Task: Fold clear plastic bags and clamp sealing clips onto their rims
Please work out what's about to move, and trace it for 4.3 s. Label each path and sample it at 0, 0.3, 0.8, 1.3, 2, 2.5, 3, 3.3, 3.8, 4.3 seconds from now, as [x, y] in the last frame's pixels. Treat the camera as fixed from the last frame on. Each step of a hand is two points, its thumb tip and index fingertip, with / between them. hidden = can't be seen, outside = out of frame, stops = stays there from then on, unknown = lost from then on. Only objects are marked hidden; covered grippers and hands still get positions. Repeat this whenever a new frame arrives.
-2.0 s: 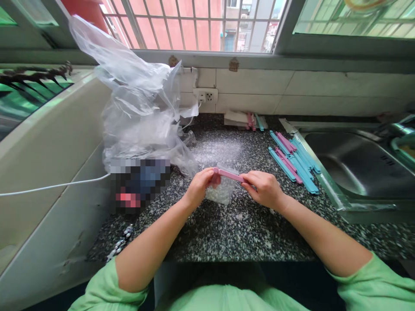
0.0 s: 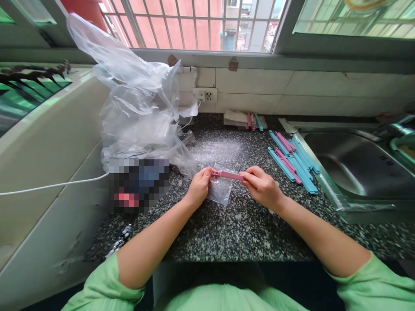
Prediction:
pink sealing clip: [229, 175] [229, 174] [229, 175] [231, 175] [246, 176] [248, 176] stops
left hand: [214, 166]/[215, 178] [212, 165]/[215, 177] [211, 165]/[213, 176] [209, 163]/[212, 175] [209, 163]/[211, 173] [207, 162]/[210, 171] [208, 161]/[209, 171] [209, 163]/[210, 173] [209, 164]/[210, 176] [217, 169]/[215, 172]
right hand: [244, 180]/[238, 176] [245, 179]/[238, 175] [248, 179]/[241, 175] [249, 179]/[243, 174] [251, 179]/[247, 173] [251, 178]/[249, 173] [251, 180]/[252, 176] [250, 181]/[252, 177] [245, 182]/[245, 176] [248, 179]/[247, 177]

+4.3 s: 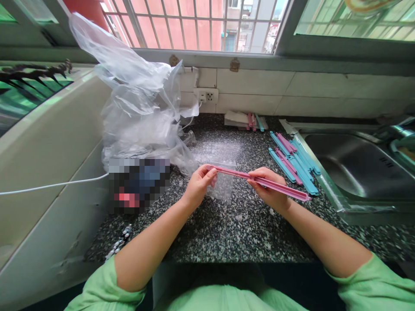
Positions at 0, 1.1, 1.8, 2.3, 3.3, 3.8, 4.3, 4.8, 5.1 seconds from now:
pink sealing clip: [250, 177] [249, 177] [246, 179] [230, 175] [230, 178] stops
small clear plastic bag: [222, 183] [225, 189] [222, 186] [223, 187] [226, 190] [228, 191] [232, 187] stops
left hand: [218, 169]/[216, 172] [224, 175]/[223, 174] [221, 172]/[216, 174] [220, 173]/[218, 176] [226, 177]/[220, 181] [231, 182]/[226, 184] [231, 183]/[225, 188] [232, 185]/[228, 186] [234, 186]/[230, 184]
right hand: [249, 180]/[248, 177] [250, 180]/[249, 178] [244, 183]/[245, 177] [246, 182]/[246, 180] [241, 185]/[240, 177] [243, 178]/[243, 182] [245, 176]/[246, 181] stops

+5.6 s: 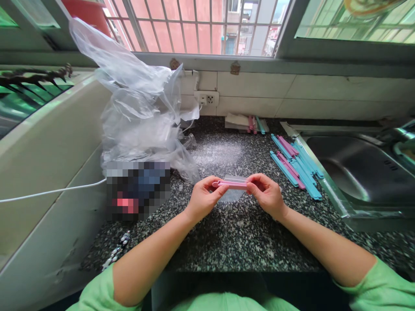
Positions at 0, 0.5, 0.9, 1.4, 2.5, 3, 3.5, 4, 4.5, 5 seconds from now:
pink sealing clip: [233, 184] [233, 185] [233, 185] [232, 180] [230, 180] [229, 178] [227, 172] [239, 138] [244, 120] [247, 122]
small clear plastic bag: [233, 192] [233, 193] [232, 194] [229, 190] [231, 188] [227, 186] [225, 182] [237, 144] [235, 120] [235, 121]
left hand: [230, 185]/[226, 188] [231, 186]/[225, 192] [231, 186]/[225, 193] [225, 180]/[219, 187] [232, 186]/[228, 187] [226, 180]/[222, 184] [224, 172]/[220, 177] [231, 139]/[227, 133] [236, 129]/[234, 122] [224, 134]/[222, 127]
right hand: [246, 184]/[246, 184] [242, 189]/[245, 190] [242, 188]/[246, 191] [245, 184]/[246, 185] [247, 182]/[249, 185] [240, 186]/[240, 181] [241, 180]/[239, 179] [246, 149]/[248, 149] [245, 128]/[248, 130] [240, 128]/[243, 129]

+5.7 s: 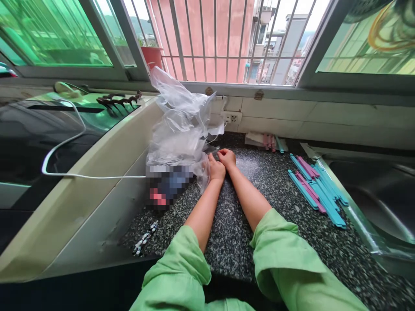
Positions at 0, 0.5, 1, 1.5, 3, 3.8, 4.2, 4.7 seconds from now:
small clear plastic bag: [215, 155] [241, 172] [249, 189] [253, 190] [258, 179] [257, 184] [252, 191] [254, 196]
left hand: [217, 162]/[213, 152] [228, 161]/[228, 160] [242, 185]/[241, 188] [251, 193]/[249, 189] [249, 193]/[248, 185] [242, 184]/[244, 185] [245, 184]/[240, 187] [245, 192]/[241, 194]
right hand: [218, 153]/[217, 154] [252, 177]/[251, 179] [258, 193]/[258, 195] [264, 190]/[266, 195] [272, 186]/[272, 189] [269, 189]/[270, 190] [266, 191]/[267, 193] [267, 190]/[266, 191]

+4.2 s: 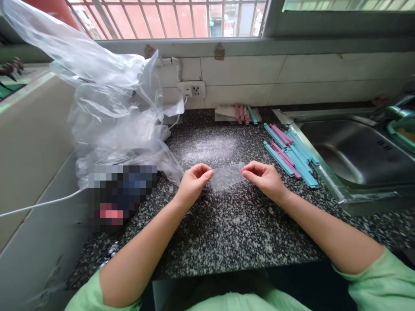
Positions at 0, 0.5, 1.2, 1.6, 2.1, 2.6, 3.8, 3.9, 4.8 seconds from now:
small clear plastic bag: [227, 176] [229, 182] [222, 199] [223, 193] [222, 194] [222, 196] [229, 196] [228, 196] [229, 204]
left hand: [216, 171]/[212, 175] [217, 181]/[214, 184] [225, 179]/[219, 184] [222, 175]/[216, 179] [221, 176]/[216, 180] [223, 178]/[217, 182] [224, 179]/[219, 183] [223, 180]/[219, 183] [229, 186]/[225, 188]
right hand: [242, 173]/[244, 174] [243, 171]/[242, 173] [237, 186]/[237, 189] [237, 180]/[238, 183] [237, 181]/[240, 185] [236, 182]/[239, 186] [239, 179]/[241, 183] [239, 180]/[241, 184] [233, 188]/[236, 192]

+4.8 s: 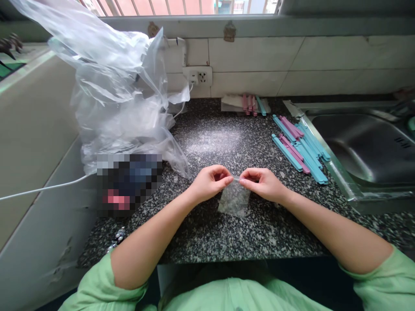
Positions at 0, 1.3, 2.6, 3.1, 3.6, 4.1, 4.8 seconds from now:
small clear plastic bag: [234, 197] [238, 181] [229, 191] [228, 191] [227, 193] stops
right hand: [238, 181]/[241, 185] [245, 170]/[247, 173] [242, 176]/[243, 179] [242, 176]/[244, 180] [241, 178]/[243, 182] stops

